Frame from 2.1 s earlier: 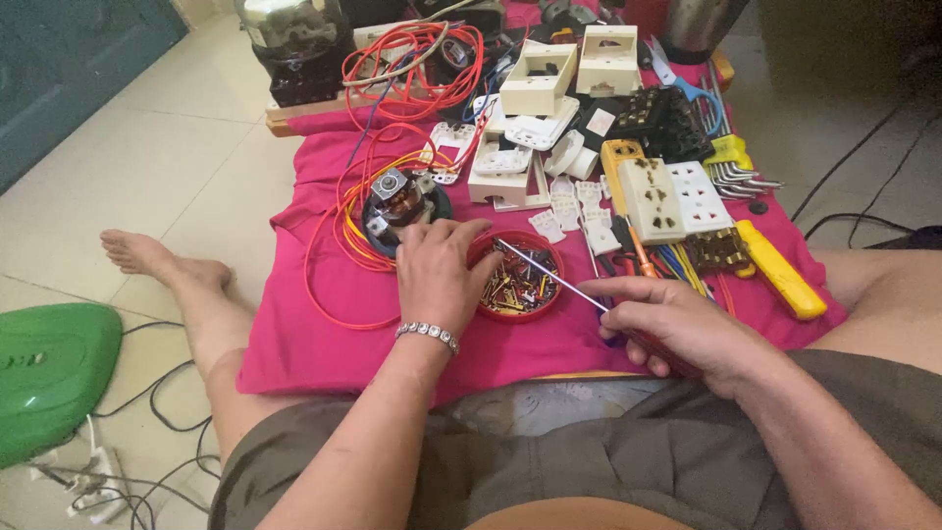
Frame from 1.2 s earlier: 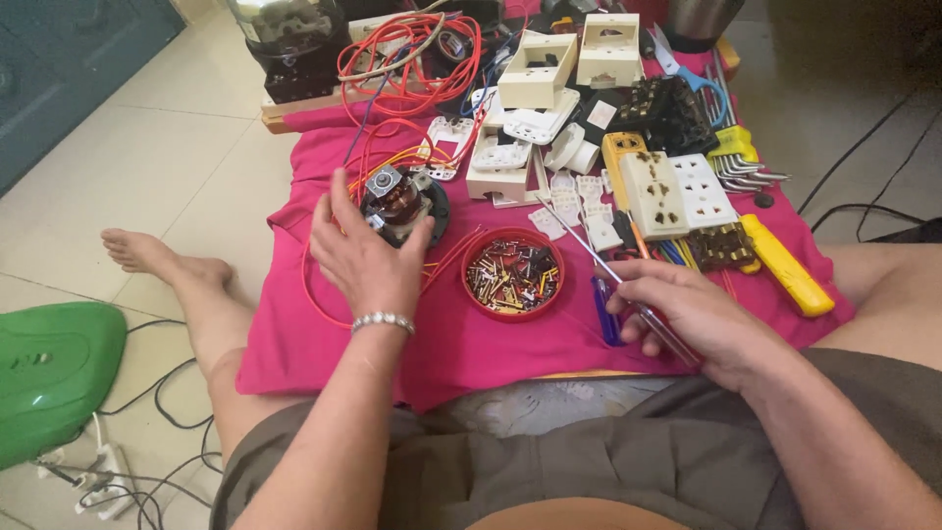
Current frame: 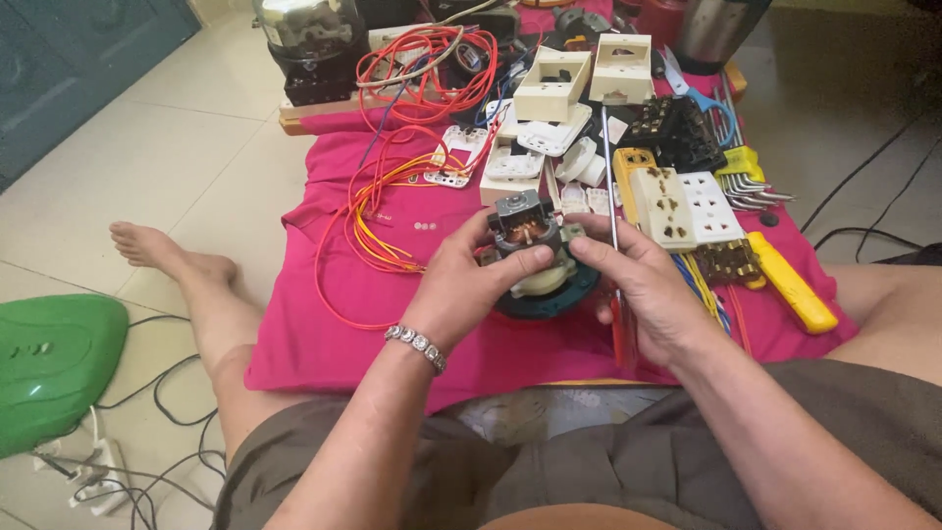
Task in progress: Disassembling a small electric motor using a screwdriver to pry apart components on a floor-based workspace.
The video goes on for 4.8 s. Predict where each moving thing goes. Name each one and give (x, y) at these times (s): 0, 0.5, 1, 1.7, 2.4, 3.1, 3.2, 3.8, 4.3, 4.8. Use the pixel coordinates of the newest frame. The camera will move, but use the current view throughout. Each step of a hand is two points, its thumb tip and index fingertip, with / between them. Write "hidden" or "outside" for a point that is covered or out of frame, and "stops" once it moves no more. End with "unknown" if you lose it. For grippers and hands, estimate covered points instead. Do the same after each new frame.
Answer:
small electric motor with cream plastic end: (527, 241) (538, 239) (547, 225) (535, 230) (516, 210) (409, 208) (419, 210) (385, 211) (356, 219) (367, 223)
dark teal round plastic cover: (545, 275) (557, 273) (581, 255) (578, 259) (573, 255) (616, 237) (613, 235) (583, 233) (456, 222) (426, 224)
long screwdriver with red handle: (615, 247) (625, 247) (621, 261) (607, 267) (608, 264) (643, 267) (644, 267) (642, 263) (521, 208) (509, 209)
left hand: (561, 257)/(534, 216) (566, 252)/(537, 220) (572, 232)/(544, 215) (570, 220)/(526, 214) (540, 190)/(508, 197) (445, 204)/(393, 203) (454, 212)/(404, 206) (417, 197)/(376, 199) (371, 201)/(338, 207) (385, 207)/(353, 209)
right hand: (571, 242)/(569, 215) (582, 243)/(582, 210) (598, 236)/(584, 231) (585, 233)/(563, 248) (589, 222)/(567, 248) (668, 193)/(632, 225) (665, 195)/(631, 227) (630, 214)/(619, 234) (484, 214)/(498, 203) (488, 222)/(489, 191)

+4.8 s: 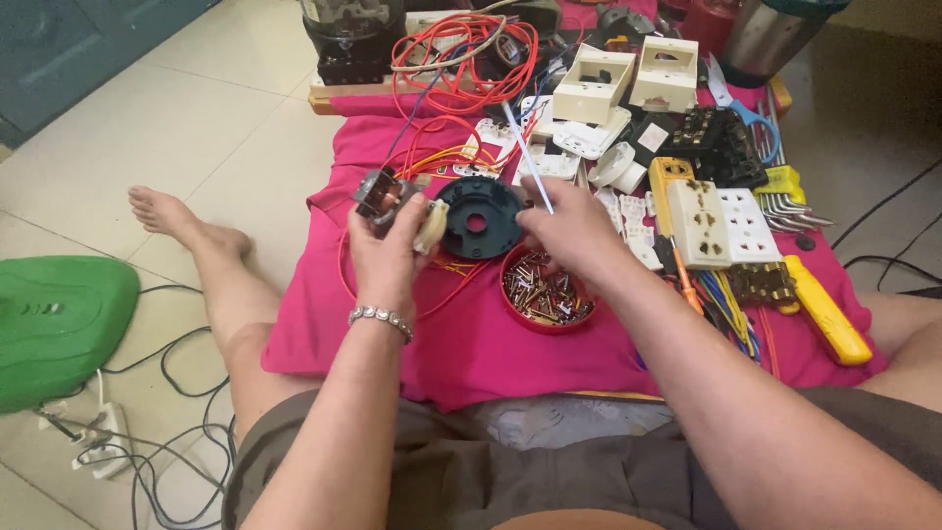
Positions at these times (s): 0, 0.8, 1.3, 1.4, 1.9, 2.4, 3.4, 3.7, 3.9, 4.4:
small electric motor with cream plastic end: (400, 211) (482, 209) (508, 220) (523, 226) (554, 244) (553, 246) (589, 244) (607, 250) (594, 261) (584, 276)
dark teal round plastic cover: (477, 218) (500, 220) stops
long screwdriver with red handle: (548, 208) (640, 264) (638, 261) (639, 262) hidden hidden hidden hidden hidden hidden
left hand: (421, 196)/(387, 196) (466, 174)/(492, 200) (534, 207)/(505, 200) (564, 233)/(518, 203) (599, 280)/(558, 216) (594, 286)/(559, 222) (606, 271)/(576, 209) (620, 262)/(590, 200) (550, 216)/(555, 214) (552, 249)/(558, 242)
right hand: (524, 220)/(526, 187) (641, 277)/(638, 236) (630, 251)/(626, 239) (632, 239)/(618, 233) (591, 255)/(594, 222) (604, 251)/(601, 226) (583, 246)/(573, 255) (607, 238)/(597, 240) (603, 247)/(573, 246) (605, 260)/(559, 264)

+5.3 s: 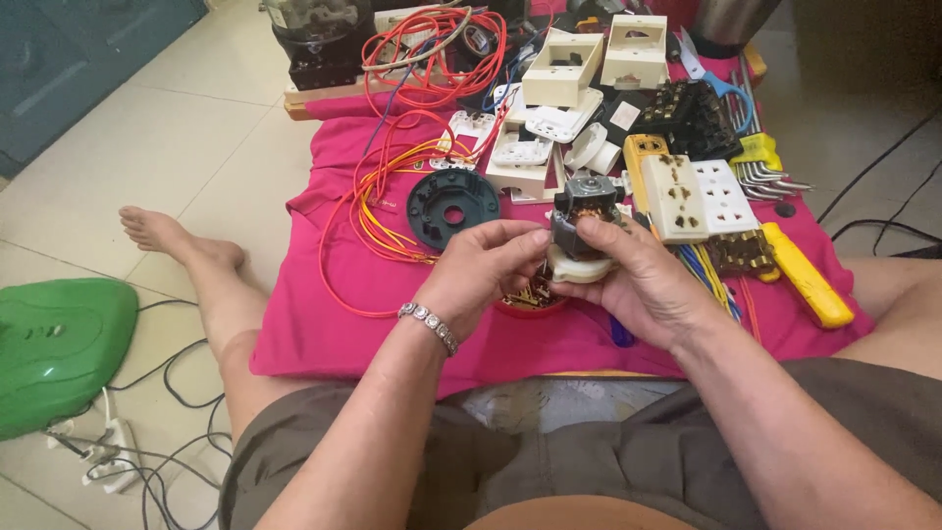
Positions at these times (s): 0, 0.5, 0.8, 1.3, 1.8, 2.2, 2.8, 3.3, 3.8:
small electric motor with cream plastic end: (586, 228) (612, 219) (618, 220) stops
left hand: (549, 236)/(542, 233) (486, 251)/(496, 235) (526, 246)/(533, 233) (522, 236)/(534, 237) (533, 239)/(541, 228) (509, 224)/(530, 216) (538, 244)/(537, 234) (526, 241)/(542, 243) (514, 243)/(524, 247)
right hand: (582, 220)/(571, 222) (603, 205)/(602, 208) (610, 204)/(610, 210) stops

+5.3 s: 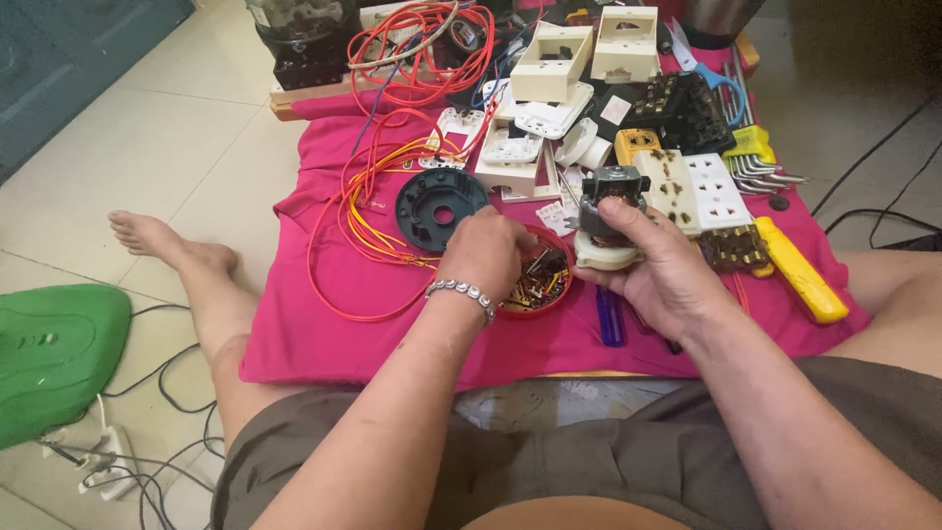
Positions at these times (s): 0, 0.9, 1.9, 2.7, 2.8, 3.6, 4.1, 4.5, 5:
left hand: (511, 244)/(532, 251) (522, 249)/(525, 245) (520, 241)/(527, 238) (514, 231)/(513, 229) (511, 225)/(512, 225) (532, 239)/(532, 239) (524, 227)/(528, 228) (532, 235)/(522, 238) (513, 242)/(516, 241)

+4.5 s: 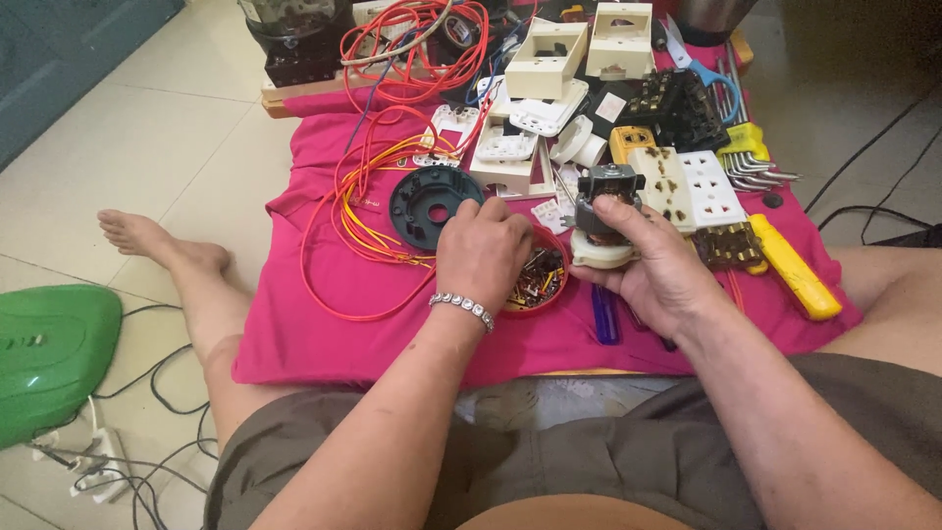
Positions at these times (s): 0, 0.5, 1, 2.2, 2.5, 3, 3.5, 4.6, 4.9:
small electric motor with cream plastic end: (606, 215) (605, 216) (605, 215) (607, 216) (605, 216) (576, 216) (473, 219) (420, 225) (435, 231)
red bowl of screws: (523, 269) (523, 269) (523, 269) (523, 269) (523, 269) (523, 269) (523, 269) (515, 290) (526, 305)
left hand: (529, 233)/(519, 236) (510, 239)/(513, 239) (526, 246)/(527, 244) (519, 252)/(528, 248) (526, 248)/(526, 233) (554, 210)/(522, 177) (465, 187)/(471, 199) (398, 194)/(415, 215) (412, 197)/(428, 221)
right hand: (597, 197)/(596, 207) (595, 196)/(596, 206) (596, 198)/(593, 205) (596, 196)/(600, 209) (598, 194)/(596, 208) (564, 237)/(563, 211) (519, 256)/(511, 189) (561, 281)/(561, 269) (567, 290)/(563, 277)

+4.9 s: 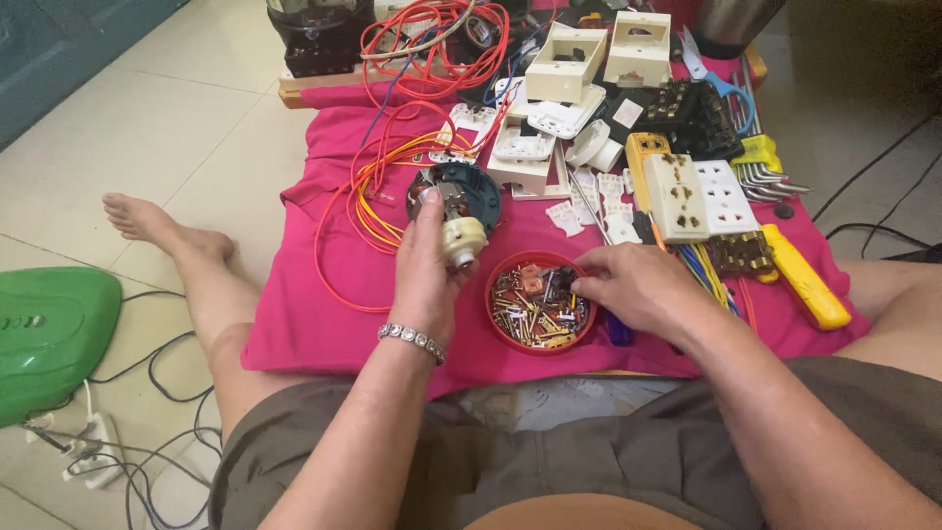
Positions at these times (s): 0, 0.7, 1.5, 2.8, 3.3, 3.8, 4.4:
small electric motor with cream plastic end: (450, 225) (468, 225) (464, 235) (467, 247) (469, 246) (479, 230) (434, 176)
dark teal round plastic cover: (456, 203) (456, 203) (456, 203) (456, 203) (456, 203) (456, 203) (441, 171)
long screwdriver with red handle: (608, 244) (608, 244) (608, 244) (630, 272) (643, 275) (624, 259) (629, 272)
left hand: (430, 190)/(442, 215) (444, 189)/(468, 218) (456, 197)/(447, 223) (447, 225)/(449, 238) (451, 225)/(452, 237) (484, 205)/(462, 215) (427, 150)/(417, 168)
right hand: (580, 289)/(575, 276) (637, 291)/(641, 284) (623, 292)/(635, 276) (597, 326)/(622, 288) (593, 296)/(621, 289) (599, 288)/(604, 267) (609, 302)/(614, 296)

